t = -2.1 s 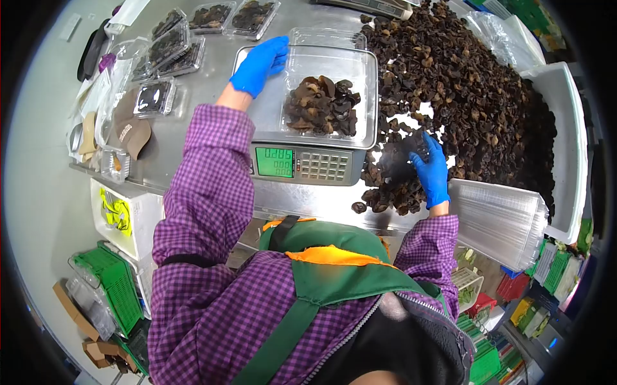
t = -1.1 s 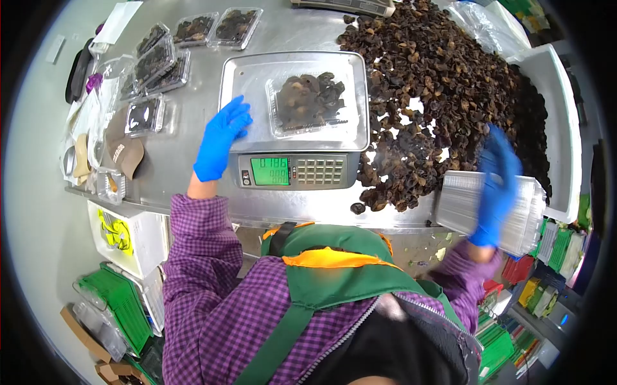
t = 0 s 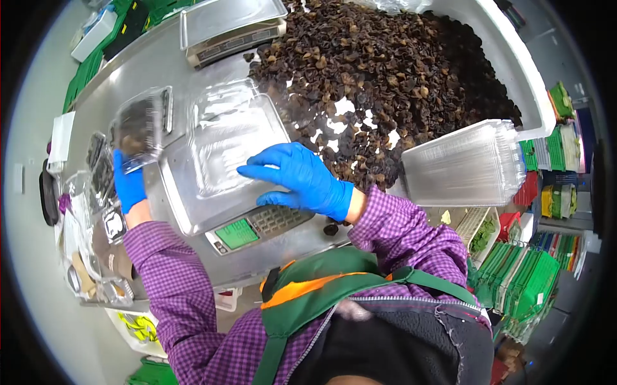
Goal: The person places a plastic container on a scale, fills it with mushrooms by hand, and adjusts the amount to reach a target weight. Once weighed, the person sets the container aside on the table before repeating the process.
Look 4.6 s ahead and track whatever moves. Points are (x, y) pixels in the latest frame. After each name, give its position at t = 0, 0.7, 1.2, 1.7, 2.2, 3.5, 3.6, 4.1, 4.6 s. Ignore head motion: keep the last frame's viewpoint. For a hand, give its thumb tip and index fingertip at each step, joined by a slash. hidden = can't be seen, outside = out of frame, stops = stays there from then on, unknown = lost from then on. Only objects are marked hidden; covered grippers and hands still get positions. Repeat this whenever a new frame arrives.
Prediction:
clear plastic clamshell container: (138, 128) (120, 134) stops
clear plastic clamshell container: (227, 149) (241, 168) stops
handful of dark mushrooms: hidden (312, 115) (276, 118) (238, 177) (246, 171) stops
left hand: (116, 154)/(122, 144) (169, 187)/(150, 174) (209, 184)/(187, 162) (168, 218)/(151, 206) (164, 216)/(149, 204) (156, 212)/(146, 199) (152, 201)/(140, 188) (175, 158)/(174, 148) (182, 189)/(180, 175)
right hand: (268, 184)/(251, 167) (312, 121)/(312, 105) (272, 133)/(264, 117) (251, 181)/(218, 168) (354, 115)/(368, 98) (346, 186)/(339, 180) (362, 171)/(357, 169) (281, 193)/(262, 165) (254, 138)/(249, 126)

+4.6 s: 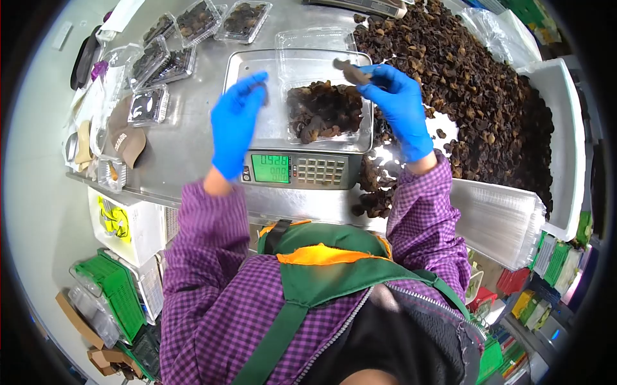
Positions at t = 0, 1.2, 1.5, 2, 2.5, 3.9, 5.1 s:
clear plastic clamshell container: (323, 106) (324, 106) (326, 105) (326, 109) (329, 108) (322, 107) (124, 59)
clear plastic clamshell container: hidden hidden hidden hidden hidden (529, 226) (317, 91)
left hand: (260, 92)/(264, 78) (263, 40)/(272, 35) (282, 56)/(267, 31) (305, 118)/(289, 74) (306, 130)/(305, 104) (249, 104)/(248, 86) (136, 70)/(131, 71)
right hand: (362, 86)/(361, 73) (383, 128)/(388, 112) (351, 93)/(359, 79) (346, 136)/(343, 116) (383, 151)/(378, 136) (523, 236)/(525, 234) (477, 111)/(497, 123)

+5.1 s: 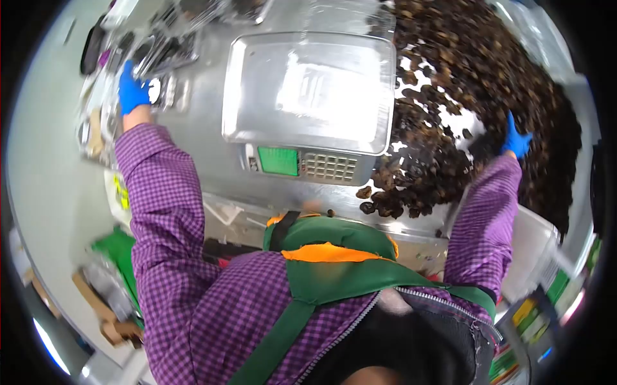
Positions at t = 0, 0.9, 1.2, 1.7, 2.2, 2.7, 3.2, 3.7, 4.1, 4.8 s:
handful of dark mushrooms: hidden (487, 104) (333, 72) (319, 90) stops
left hand: (133, 65)/(130, 65) (201, 76)/(197, 62) (207, 80)/(206, 63) unknown
right hand: (508, 114)/(527, 130) (474, 108)/(481, 90) (325, 91)/(322, 62) (434, 129)/(442, 106) (427, 134)/(424, 123) (385, 97)/(386, 72) (381, 111)/(385, 96) (366, 111)/(365, 94) (352, 20)/(345, 13) (389, 72)/(373, 65)

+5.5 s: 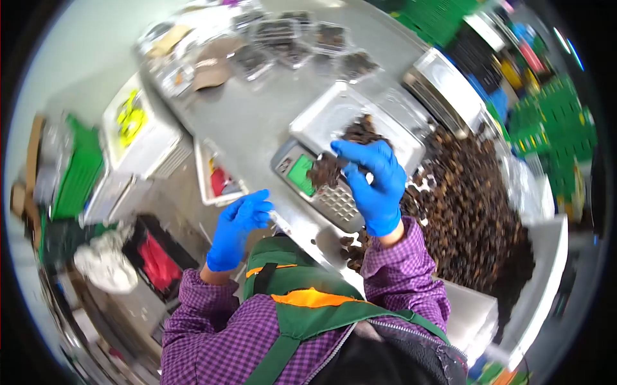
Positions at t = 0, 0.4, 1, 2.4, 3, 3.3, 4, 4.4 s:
clear plastic clamshell container: (368, 135) (368, 135) (368, 135) (375, 143) (380, 157) (380, 153) (374, 150) (377, 148)
dark mushroom piece: (326, 171) (222, 345) (275, 253) hidden hidden hidden hidden hidden
left hand: (253, 205)/(262, 194) (220, 359)/(200, 332) (206, 313)/(193, 290) (357, 147)/(355, 99) (358, 162)/(351, 122) (363, 98)/(363, 95) (342, 144)/(342, 129) (330, 116)/(331, 106)
right hand: (345, 166)/(340, 143) (224, 329)/(194, 332) (290, 251)/(284, 243) (376, 250)/(377, 243) (414, 159)/(415, 150) (420, 160)/(419, 151) (390, 185)/(391, 180) (479, 324)/(487, 319)

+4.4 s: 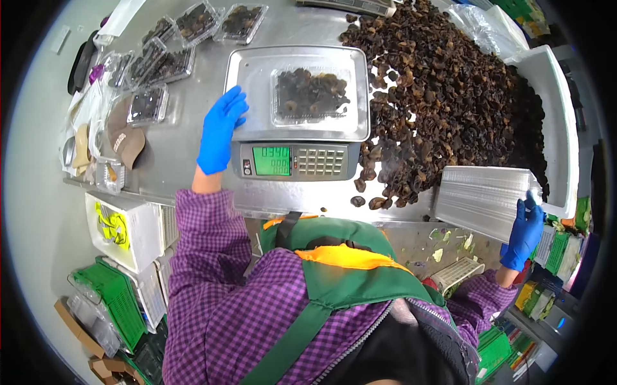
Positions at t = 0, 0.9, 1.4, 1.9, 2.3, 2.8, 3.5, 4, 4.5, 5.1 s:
clear plastic clamshell container: (311, 94) (307, 95) (160, 21) (153, 21) stops
clear plastic clamshell container: (532, 197) (485, 96) (289, 71) (289, 71) (306, 77) (311, 89) stops
handful of dark mushrooms: hidden hidden hidden (436, 64) (444, 92) (307, 90) (317, 92) hidden hidden hidden
handful of dark mushrooms: hidden hidden hidden hidden hidden hidden (415, 99) (313, 90) (315, 87) hidden
left hand: (240, 106)/(236, 91) (279, 71)/(282, 68) (159, 17)/(166, 15) (255, 51)/(244, 32) (282, 76)/(271, 51) (291, 96)/(281, 66) (266, 101)/(260, 76) (301, 107)/(292, 71) (221, 95)/(214, 80) (248, 64)/(248, 47)
right hand: (522, 204)/(527, 195) (470, 143)/(476, 124) (403, 81)/(418, 66) (420, 66)/(435, 56) (430, 91)/(434, 85) (311, 101)/(312, 59) (409, 105)/(415, 93) (319, 90)/(308, 66) (429, 90)/(423, 88) (358, 103)/(354, 77)

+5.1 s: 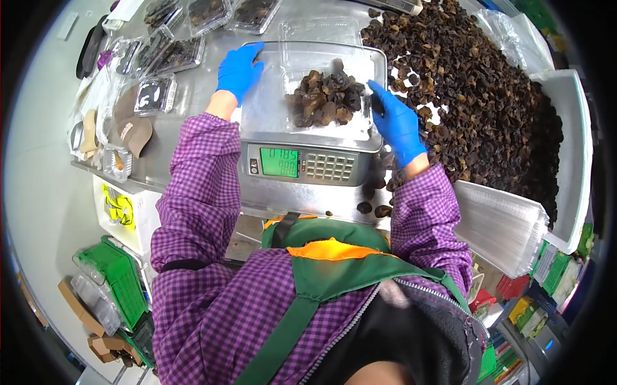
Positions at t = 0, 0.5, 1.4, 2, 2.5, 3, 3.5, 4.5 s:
clear plastic clamshell container: (325, 93) (323, 94) (324, 98) (319, 101) (322, 98) (196, 6) (174, 17) (174, 17)
clear plastic clamshell container: hidden hidden hidden (535, 230) (548, 175) (335, 93) stops
handful of dark mushrooms: hidden hidden hidden hidden hidden hidden (459, 103) (341, 99)
left hand: (258, 59)/(259, 41) (303, 73)/(293, 51) (287, 122)/(278, 92) (256, 102)/(253, 79) (309, 79)/(299, 65) (185, 26)/(175, 20) (268, 61)/(260, 41) (299, 99)/(293, 73)
right hand: (374, 110)/(372, 83) (356, 97)/(357, 75) (373, 127)/(373, 117) (523, 244)/(525, 238) (538, 220)/(544, 212) (417, 107)/(432, 83) (446, 103)/(461, 104) (358, 110)/(359, 74)

